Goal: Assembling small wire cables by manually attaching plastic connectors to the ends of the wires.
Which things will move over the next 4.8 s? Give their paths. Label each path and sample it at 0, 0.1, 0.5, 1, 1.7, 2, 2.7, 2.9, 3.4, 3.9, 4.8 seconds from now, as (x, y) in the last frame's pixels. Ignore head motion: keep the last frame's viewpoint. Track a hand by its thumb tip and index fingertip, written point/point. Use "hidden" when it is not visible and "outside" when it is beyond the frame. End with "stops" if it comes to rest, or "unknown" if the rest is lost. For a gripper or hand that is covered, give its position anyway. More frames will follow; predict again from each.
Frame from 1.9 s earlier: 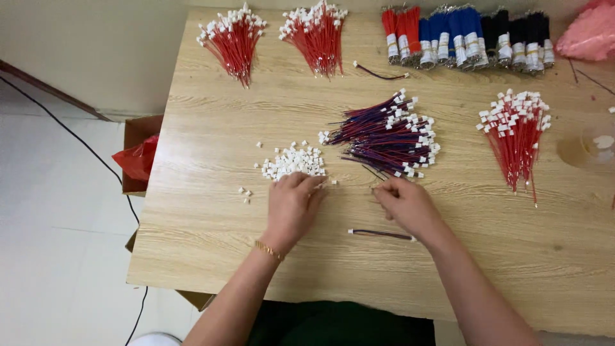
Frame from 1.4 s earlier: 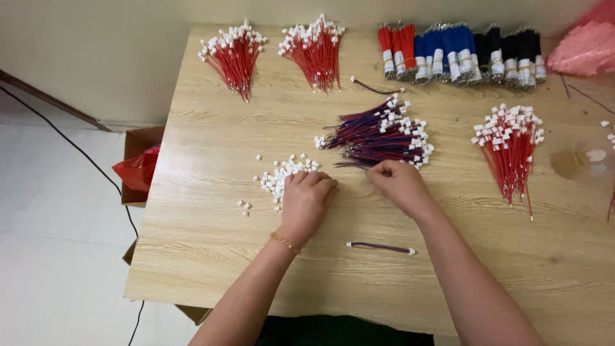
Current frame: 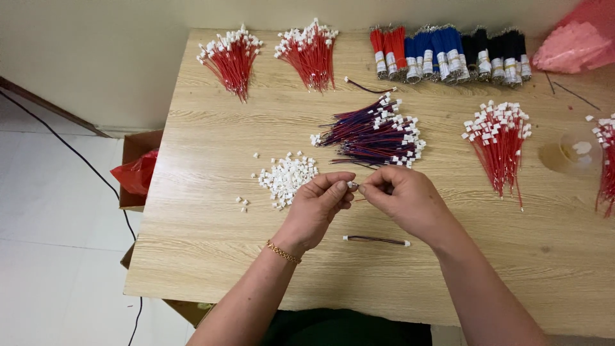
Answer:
red, blue and black wire cable: (365, 193) (365, 193) (365, 195) (362, 196) (359, 197) (362, 195) (360, 197) (360, 198) (361, 199) (362, 200) (359, 206)
small white plastic connector: (351, 185) (351, 184) (352, 191) (349, 192) (347, 190) (350, 188) (344, 189) (344, 190) (346, 193) (347, 195) (348, 200)
left hand: (345, 183)/(352, 175) (344, 183)/(351, 176) (347, 188)/(351, 186) (346, 189)/(348, 189) (345, 185)/(349, 189) (347, 185)/(349, 187) (337, 185)/(344, 181) (337, 186)/(345, 181) (340, 191)/(347, 185) (341, 192)/(348, 186) (343, 197)/(347, 192)
right hand: (364, 191)/(365, 192) (362, 194)/(363, 195) (363, 194)/(362, 194) (361, 193)/(357, 196) (359, 192)/(357, 193) (359, 192)/(359, 189) (360, 194)/(360, 197) (361, 198)/(360, 200) (360, 196)/(359, 199) (360, 200)/(360, 205) (357, 206)/(358, 208)

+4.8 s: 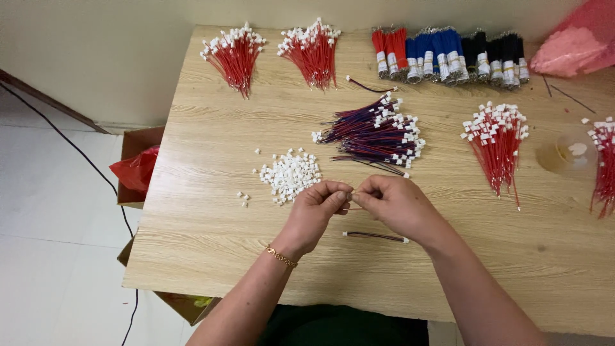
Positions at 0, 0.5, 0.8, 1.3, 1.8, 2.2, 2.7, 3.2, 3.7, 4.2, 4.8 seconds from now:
red, blue and black wire cable: (360, 200) (355, 198) (351, 193) (358, 193) (359, 193) (353, 204) (373, 227) (367, 229) stops
red, blue and black wire cable: hidden hidden hidden hidden hidden hidden (388, 170) (382, 172) (373, 185) (373, 160) (346, 131)
red, blue and black wire cable: hidden hidden hidden hidden hidden hidden hidden hidden (349, 208) (352, 198) (354, 169)
small white plastic connector: (349, 195) (344, 194) (338, 190) (342, 191) (344, 191) (340, 203) (339, 211) (339, 220) (338, 228) stops
left hand: (344, 192)/(348, 187) (340, 193)/(342, 188) (331, 187)/(336, 183) (337, 189)/(340, 185) (339, 190)/(343, 186) (337, 202)/(340, 198) (348, 231)/(348, 218) (377, 186)/(376, 154) (363, 187)/(367, 185) (345, 176)/(351, 176) (325, 160)/(330, 160)
right hand: (358, 200)/(359, 202) (351, 194)/(353, 197) (345, 192)/(345, 191) (353, 196)/(356, 198) (354, 195)/(355, 199) (348, 206)/(351, 205) (402, 180)/(407, 174) (402, 184)/(395, 175) (390, 187)/(387, 178) (388, 183)/(412, 144) (365, 182)/(376, 166)

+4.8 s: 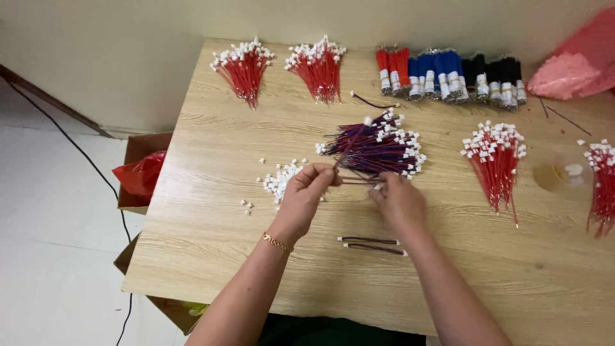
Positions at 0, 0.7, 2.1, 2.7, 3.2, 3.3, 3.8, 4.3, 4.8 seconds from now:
red, blue and black wire cable: (352, 145) (357, 201) (379, 212) (359, 218) (360, 213) (358, 214) (346, 214) (353, 215) (350, 218)
small white plastic connector: hidden hidden hidden hidden hidden hidden hidden (242, 212) (285, 211)
left hand: (331, 172)/(335, 172) (331, 213)/(333, 213) (343, 222)/(346, 224) (347, 217)/(349, 212) (350, 213)/(351, 213) (349, 214)/(349, 214) (337, 216)/(337, 216) (252, 216)/(239, 210) (310, 217)/(309, 209)
right hand: (368, 195)/(379, 179) (387, 178)/(387, 188) (416, 194)/(413, 200) (363, 219)/(359, 218) (365, 215)/(362, 213) (363, 217)/(360, 215) (346, 215)/(343, 212) (349, 215)/(350, 216) (346, 219)/(347, 218)

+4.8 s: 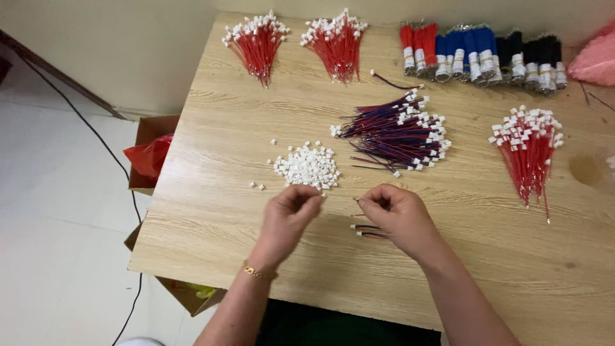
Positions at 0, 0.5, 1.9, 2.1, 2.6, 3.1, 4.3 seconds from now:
small white plastic connector: (295, 194) (348, 194) (354, 205) (352, 202) (350, 206) stops
left hand: (322, 200)/(321, 192) (344, 197)/(350, 189) (350, 204)/(351, 205) (346, 201)/(351, 198) (344, 206)/(349, 200) (346, 207)/(351, 201) (346, 209)/(350, 205)
right hand: (362, 204)/(362, 203) (363, 205)/(365, 205) (365, 209)/(361, 211) (366, 209)/(364, 211) (365, 213)/(363, 216) stops

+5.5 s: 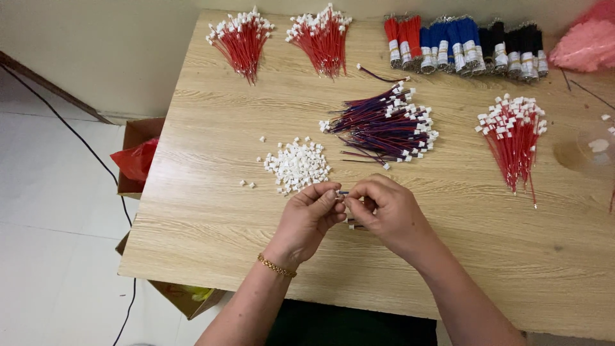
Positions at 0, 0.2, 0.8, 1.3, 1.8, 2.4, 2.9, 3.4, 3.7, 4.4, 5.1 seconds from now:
red, blue and black wire cable: (354, 196) (354, 196) (356, 196) (357, 198) (362, 210) (353, 214) stops
red, blue and black wire cable: (364, 156) (364, 156) (364, 156) (364, 156) (364, 156) (377, 153) (363, 189) (361, 190) (349, 198) stops
small white plastic connector: (337, 194) (339, 194) (342, 194) (346, 196) (345, 204) (343, 214) stops
left hand: (333, 193)/(338, 188) (335, 193)/(340, 188) (338, 194)/(343, 189) (341, 199)/(346, 193) (343, 209)/(345, 204) (342, 186)/(342, 166) (360, 193)/(360, 190) (332, 195)/(335, 198) (342, 200)/(345, 203) (341, 199)/(342, 199) (337, 195)/(339, 195)
right hand: (348, 200)/(350, 200) (350, 197)/(352, 198) (353, 195)/(358, 197) (354, 197)/(357, 201) (366, 197)/(366, 186) (394, 164)/(400, 159) (376, 192)/(375, 174) (377, 191)/(376, 178) (352, 199)/(350, 198) (357, 201)/(354, 202) (352, 195)/(345, 191)

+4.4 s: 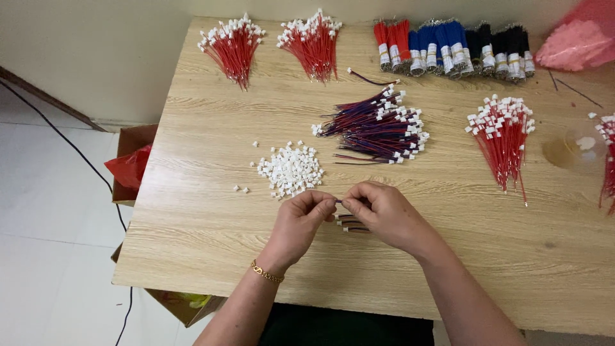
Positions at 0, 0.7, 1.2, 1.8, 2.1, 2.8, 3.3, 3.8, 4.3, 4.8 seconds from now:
red, blue and black wire cable: (344, 202) (341, 198) (352, 202) (342, 206) (343, 207) (343, 208) (343, 209) (344, 213) (343, 214) (339, 207)
small white plastic connector: hidden hidden (297, 212) hidden hidden (331, 206) stops
left hand: (333, 202)/(334, 202) (328, 198)/(330, 199) (280, 207)/(282, 199) (307, 211)/(306, 209) (323, 206)/(324, 199) (325, 209)/(329, 199) stops
right hand: (348, 204)/(346, 205) (343, 198)/(336, 194) (349, 203)/(349, 205) (338, 209)/(337, 209) (340, 209)/(339, 208) (340, 211)/(340, 210) (340, 210)/(342, 211) (340, 213)/(343, 215) (341, 213)/(344, 214) (338, 209)/(338, 212)

